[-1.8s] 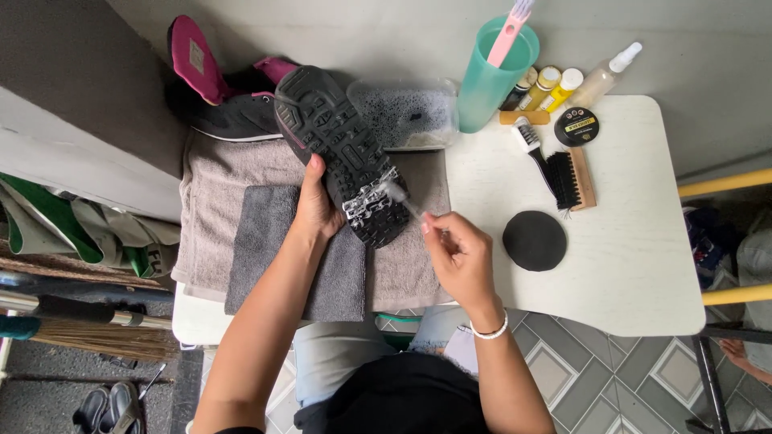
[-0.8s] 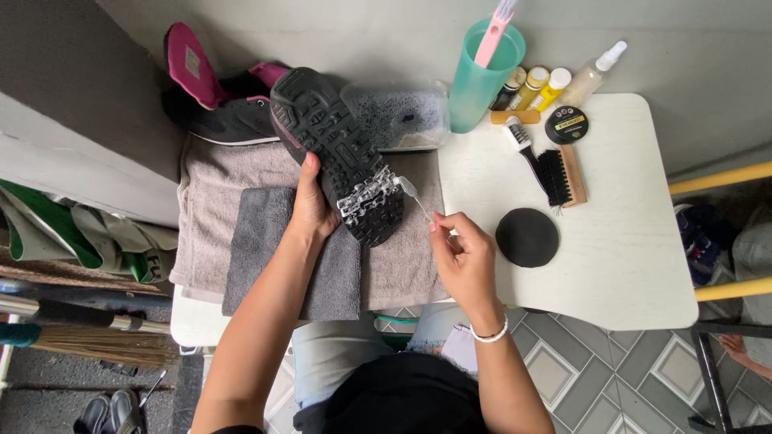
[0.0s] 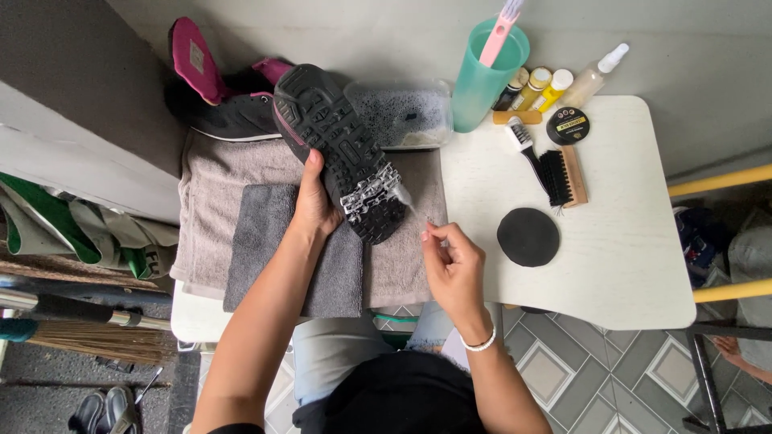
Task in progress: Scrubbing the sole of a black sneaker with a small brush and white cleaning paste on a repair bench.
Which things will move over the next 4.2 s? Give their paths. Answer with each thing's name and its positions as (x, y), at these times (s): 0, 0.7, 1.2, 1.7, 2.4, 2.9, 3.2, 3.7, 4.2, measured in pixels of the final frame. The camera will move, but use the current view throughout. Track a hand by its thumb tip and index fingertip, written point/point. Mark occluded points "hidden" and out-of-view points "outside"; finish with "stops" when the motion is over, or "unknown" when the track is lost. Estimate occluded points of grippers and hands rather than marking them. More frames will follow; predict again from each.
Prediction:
small clear toothbrush: (421, 221) (425, 219) (407, 221) (414, 208) (383, 224) (377, 222) (406, 201) (408, 205) (394, 215)
right hand: (430, 238)/(426, 242) (433, 234)/(426, 238) (415, 240)/(414, 243) (424, 220)/(419, 224) (392, 237)/(390, 243) (385, 238)/(382, 242) (416, 219)/(410, 222) (419, 221)/(413, 228) (405, 232)/(401, 239)

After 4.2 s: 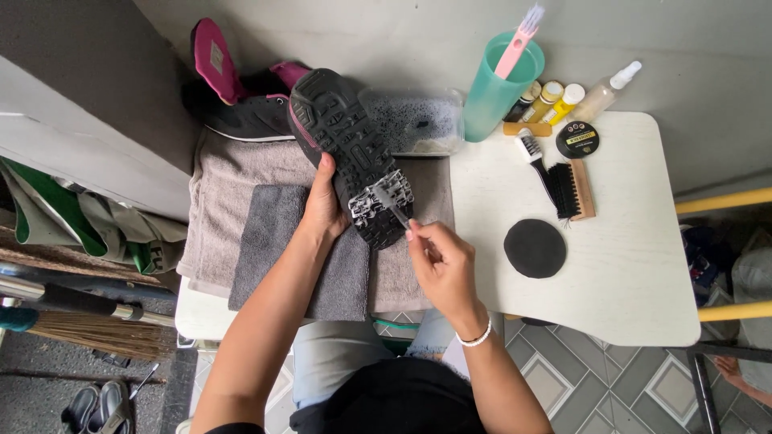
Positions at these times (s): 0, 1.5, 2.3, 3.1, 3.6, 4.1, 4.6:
black and pink sneaker: (350, 156) (370, 164) stops
small clear toothbrush: (402, 218) (393, 201) (394, 210) (398, 211) (413, 206) (425, 204) (397, 205)
left hand: (323, 147)/(356, 141) (353, 147)/(364, 148) (353, 148)/(361, 148) (351, 148)/(359, 151) (351, 149)/(361, 149) stops
right hand: (412, 235)/(408, 242) (412, 208)/(417, 219) (415, 213)/(420, 224) (422, 212)/(427, 223) (433, 207)/(435, 218) (447, 204)/(451, 215) (413, 206)/(419, 222)

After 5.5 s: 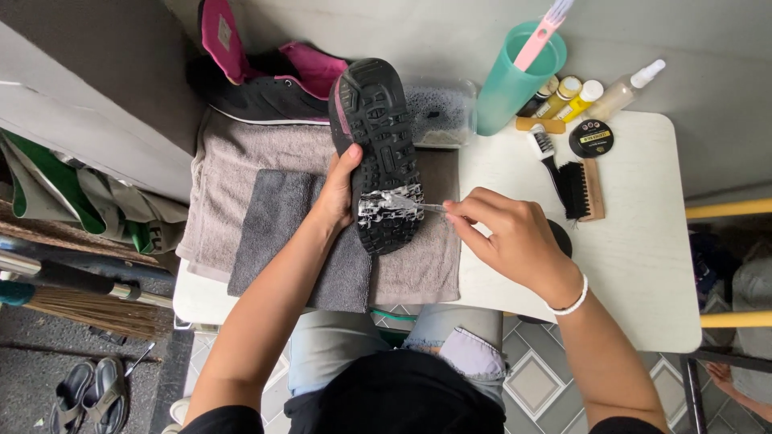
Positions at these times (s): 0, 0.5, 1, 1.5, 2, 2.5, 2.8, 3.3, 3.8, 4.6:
black and pink sneaker: (379, 156) (356, 160) (341, 177) (313, 216) (303, 249) (387, 250) (389, 252) (389, 247) (387, 242) (386, 235)
small clear toothbrush: (435, 209) (443, 217) (427, 222) (414, 250) (409, 259) (475, 245) (449, 247) (445, 254) (445, 267) (441, 235)
left hand: (361, 139)/(365, 138) (347, 155)/(346, 139) (332, 194)/(330, 152) (306, 255)/(251, 185) (285, 296)/(246, 223) (370, 288)/(329, 240) (375, 296)/(336, 239) (375, 289)/(339, 232) (372, 284)/(335, 229) (367, 275)/(338, 227)
right hand: (457, 213)/(453, 223) (455, 236)/(450, 231) (439, 239)/(432, 239) (424, 268)/(423, 270) (420, 274)/(416, 274) (487, 266)/(483, 260) (461, 265)/(457, 261) (453, 272)/(448, 273) (452, 283)/(449, 281) (441, 259)/(439, 258)

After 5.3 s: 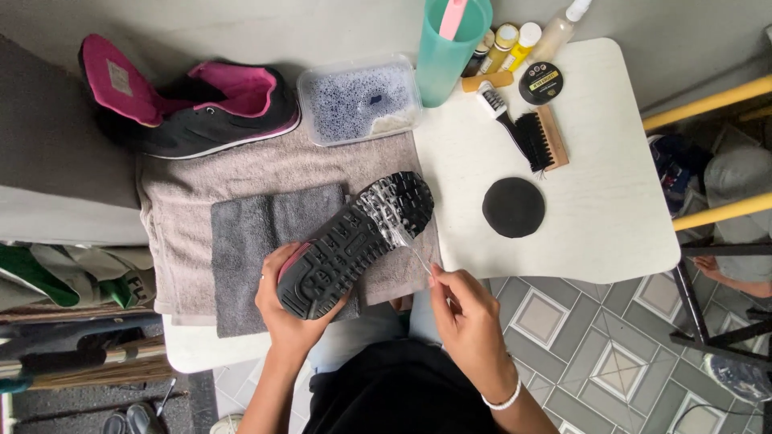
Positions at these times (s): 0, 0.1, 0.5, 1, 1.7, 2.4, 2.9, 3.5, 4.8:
small clear toothbrush: (422, 262) (419, 246) (433, 257) (428, 243) (418, 221) (443, 253) (429, 244) (421, 226) (412, 216)
right hand: (431, 284)/(428, 279) (427, 260)/(425, 260) (445, 271)/(443, 273) (441, 260)/(436, 259) (428, 242)/(425, 239) (454, 275)/(453, 273) (442, 257)/(438, 262) (433, 242)/(430, 247) (423, 233)/(417, 236)

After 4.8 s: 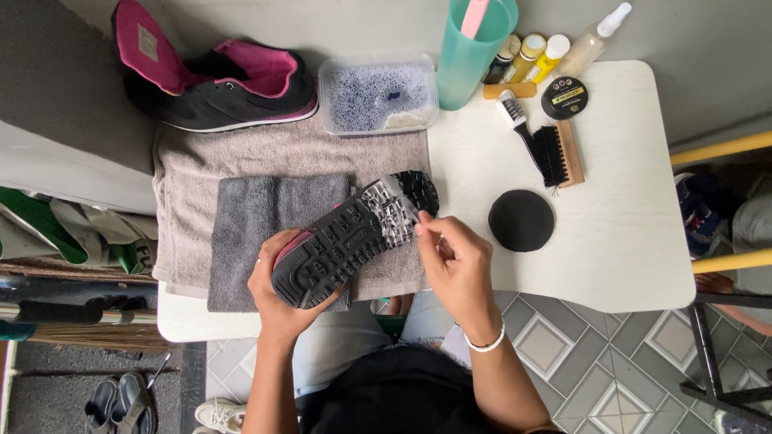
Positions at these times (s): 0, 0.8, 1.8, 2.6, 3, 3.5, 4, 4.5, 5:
small clear toothbrush: (414, 212) (411, 226) (400, 218) (418, 223) (428, 237) (422, 252) (435, 259) (421, 259) (433, 252)
right hand: (422, 231)/(415, 233) (422, 244)/(418, 244) (409, 237)/(408, 237) (427, 241)/(421, 245) (437, 254)/(437, 253) (433, 271)/(428, 271) (442, 279)/(435, 279) (428, 279)/(423, 281) (443, 269)/(437, 273)

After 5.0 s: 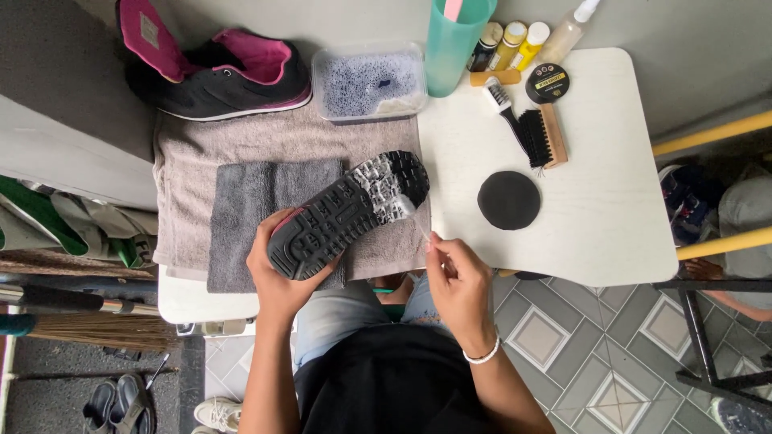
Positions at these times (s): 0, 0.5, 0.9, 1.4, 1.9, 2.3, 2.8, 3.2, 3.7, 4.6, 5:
small clear toothbrush: (425, 230) (411, 223) (407, 216) (409, 197) (397, 198) (397, 195) (398, 194) (397, 199) (408, 206) (420, 227) (419, 229)
right hand: (435, 246)/(428, 250) (422, 240)/(416, 246) (415, 235)/(413, 236) (415, 214)/(414, 214) (404, 215)/(402, 214) (404, 215)/(402, 214) (405, 211)/(400, 215) (403, 218)/(401, 220) (413, 225)/(411, 226) (430, 244)/(426, 244) (429, 248)/(422, 249)

